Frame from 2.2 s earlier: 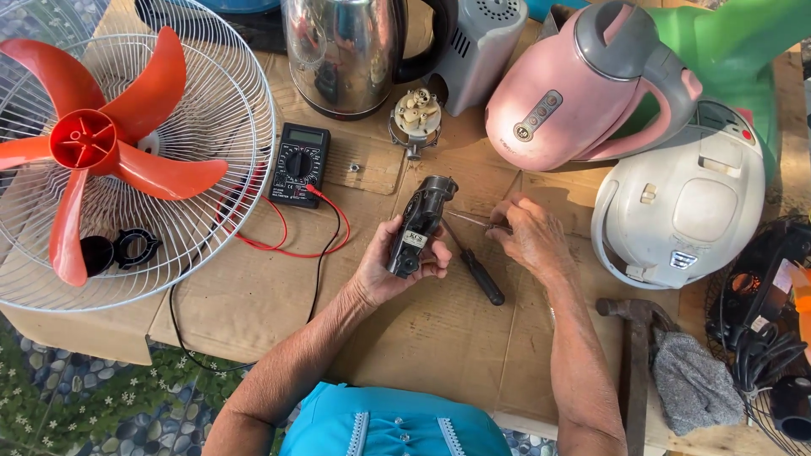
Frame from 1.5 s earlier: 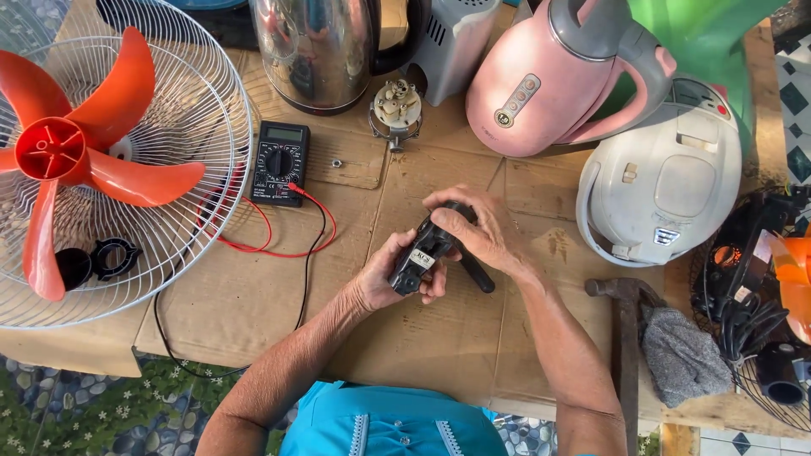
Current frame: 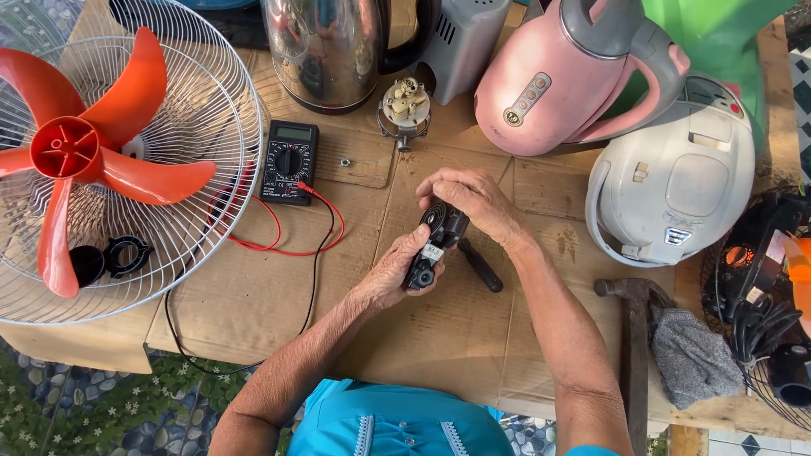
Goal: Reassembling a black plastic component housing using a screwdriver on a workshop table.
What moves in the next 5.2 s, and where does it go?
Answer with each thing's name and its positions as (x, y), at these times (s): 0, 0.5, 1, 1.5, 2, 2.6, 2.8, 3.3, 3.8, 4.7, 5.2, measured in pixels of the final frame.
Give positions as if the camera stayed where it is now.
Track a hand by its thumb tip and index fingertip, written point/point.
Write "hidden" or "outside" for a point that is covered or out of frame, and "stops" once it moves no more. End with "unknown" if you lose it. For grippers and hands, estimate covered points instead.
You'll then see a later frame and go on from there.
black plastic component housing: (435, 241) (443, 235) (442, 238) (445, 239) (455, 238) (458, 245) (453, 239) (449, 237) (473, 260) (456, 242) (446, 236)
left hand: (428, 219)/(442, 255) (447, 245)/(441, 242) (443, 254)/(430, 233) (445, 254)/(429, 233) (455, 256)/(438, 233) (455, 262)/(442, 241) (449, 257)/(434, 238) (446, 251)/(430, 233) (468, 277)/(454, 258) (452, 256)/(440, 241) (446, 250)/(433, 236)
right hand: (431, 187)/(416, 196) (431, 181)/(419, 199) (449, 200)/(435, 202) (470, 203)/(448, 205) (521, 186)/(474, 169) (482, 188)/(439, 214) (490, 183)/(443, 208) (498, 185)/(450, 203) (508, 205)/(456, 209) (493, 200)/(448, 216) (484, 192)/(444, 208)

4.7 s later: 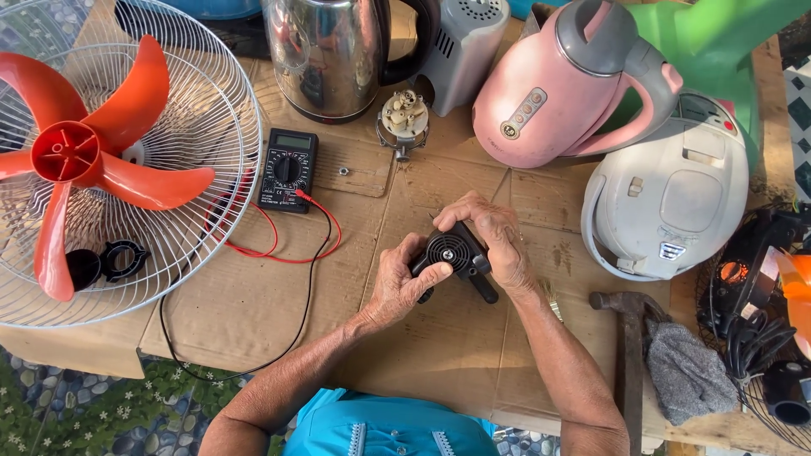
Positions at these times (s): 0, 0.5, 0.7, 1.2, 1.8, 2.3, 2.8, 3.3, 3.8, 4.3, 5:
black plastic component housing: (450, 255) (440, 248) (459, 260) (455, 262) (434, 246) (442, 247) (443, 247) (448, 247) (429, 238) stops
left hand: (446, 268)/(435, 253) (440, 261)/(428, 248) (455, 275)/(445, 260) (451, 272)/(442, 259) (432, 254)/(422, 243) (439, 260)/(430, 251) (441, 258)/(428, 254) (446, 261)/(434, 253) (431, 249)/(418, 247) (427, 245)/(418, 245) (421, 239)/(416, 245)
right hand: (485, 214)/(441, 229) (477, 206)/(438, 220) (505, 211)/(453, 224) (473, 223)/(439, 241) (469, 202)/(430, 217) (479, 184)/(441, 188) (442, 199)/(412, 214) (461, 184)/(425, 182) (441, 196)/(402, 185) (441, 200)/(399, 182) (435, 190)/(392, 182)

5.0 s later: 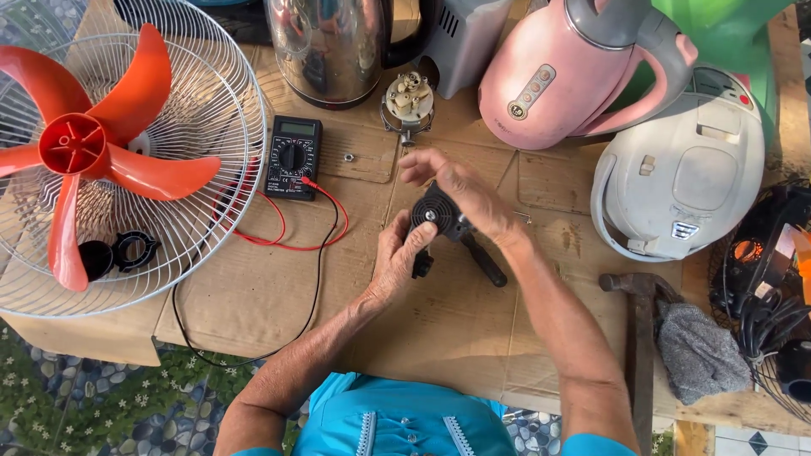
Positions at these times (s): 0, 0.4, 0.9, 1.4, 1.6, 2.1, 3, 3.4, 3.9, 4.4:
black plastic component housing: (433, 219) (428, 213) (421, 198) (407, 191) (406, 192) (407, 184) (429, 172) (429, 171) stops
left hand: (429, 223)/(424, 229) (426, 217)/(421, 222) (403, 188)/(436, 208) (399, 196)/(425, 199) (417, 214)/(407, 196) (422, 210)/(410, 188) (447, 198)/(431, 173) (448, 197)/(431, 169) (449, 206)/(424, 183) (449, 209)/(430, 171)
right hand: (443, 169)/(399, 164) (440, 166)/(406, 149) (457, 199)/(462, 166) (420, 249)/(431, 211) (439, 238)/(442, 212) (437, 219)/(433, 211) (446, 210)/(447, 185) (447, 209)/(448, 181) (449, 199)/(446, 187) (458, 190)/(455, 198)

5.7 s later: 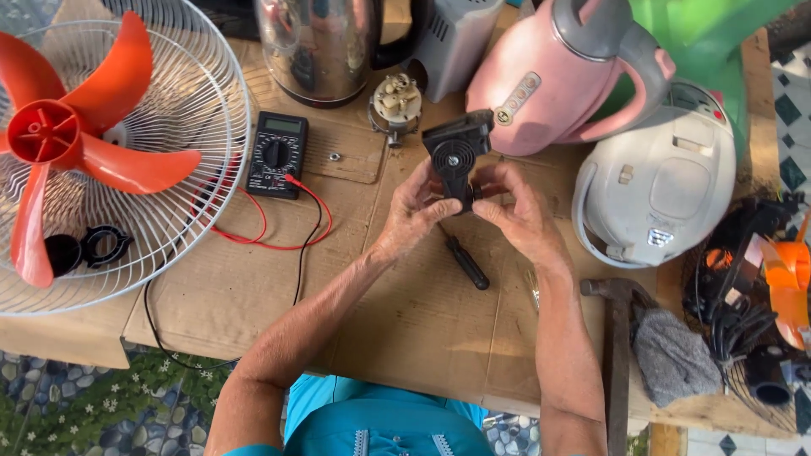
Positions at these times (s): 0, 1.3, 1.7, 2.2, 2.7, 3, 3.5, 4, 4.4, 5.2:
black plastic component housing: (455, 158) (472, 154) (471, 153) (471, 153) (463, 150) stops
left hand: (469, 203)/(454, 155) (473, 190)/(460, 142) (472, 186)/(459, 140) (471, 190)/(455, 144) (467, 184)/(450, 142) stops
right hand: (469, 203)/(476, 173) (493, 174)/(490, 183) (488, 174)/(486, 178) (484, 181)/(492, 163) (490, 169)/(499, 150) (476, 186)/(484, 165) (478, 185)/(481, 160) (482, 183)/(486, 151) (481, 187)/(492, 154) (519, 146)/(500, 186)

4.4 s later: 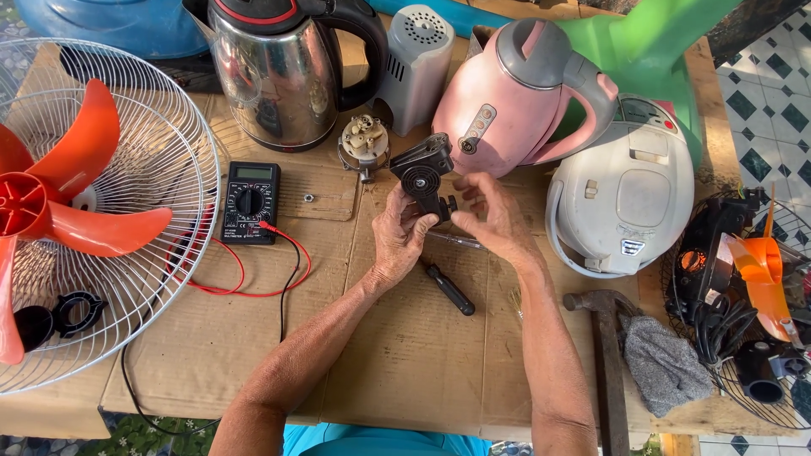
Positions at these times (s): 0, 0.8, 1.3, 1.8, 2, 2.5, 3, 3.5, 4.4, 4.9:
right hand: (452, 218)/(458, 185) (482, 176)/(470, 214) (475, 184)/(472, 200) (472, 187)/(469, 194) (446, 217)/(448, 186) (448, 216)/(452, 187) (453, 193)/(454, 184) (464, 188)/(462, 220) (441, 219)/(443, 195) (446, 210)/(448, 199)

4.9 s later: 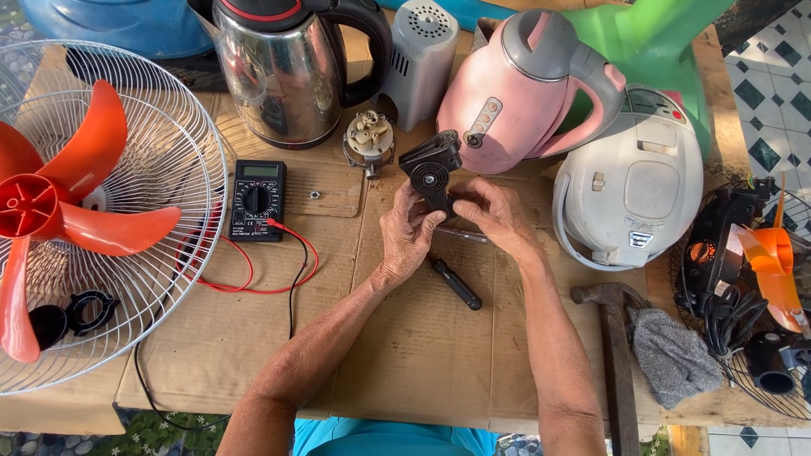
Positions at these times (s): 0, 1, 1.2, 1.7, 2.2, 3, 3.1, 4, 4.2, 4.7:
black plastic component housing: (431, 175) (430, 175) (430, 174) (404, 168) (397, 166) (434, 181) (441, 183) (436, 216) (427, 226) (414, 215)
black-handled screwdriver: (450, 277) (450, 277) (450, 277) (450, 277) (473, 265) (541, 261) (536, 262) (517, 266) (505, 273) (495, 272)
small clear-handled tester screwdriver: (465, 234) (465, 234) (465, 234) (465, 234) (465, 234) (529, 250) (523, 256) (488, 242) stops
left hand: (443, 210)/(419, 174) (439, 207)/(414, 171) (440, 210)/(415, 173) (423, 200)/(393, 169) (418, 198)/(389, 172) (450, 218)/(425, 187) (457, 221)/(438, 195) (425, 250)/(438, 236) (418, 261)/(433, 243) (399, 243)/(413, 221)
right hand: (451, 204)/(453, 193) (450, 196)/(450, 187) (450, 196)/(451, 189) (456, 226)/(470, 218) (484, 277)/(484, 264) (534, 266)/(546, 268) (525, 272)/(538, 267) (515, 278)/(520, 248) (505, 284)/(511, 261) (492, 279)/(500, 258)

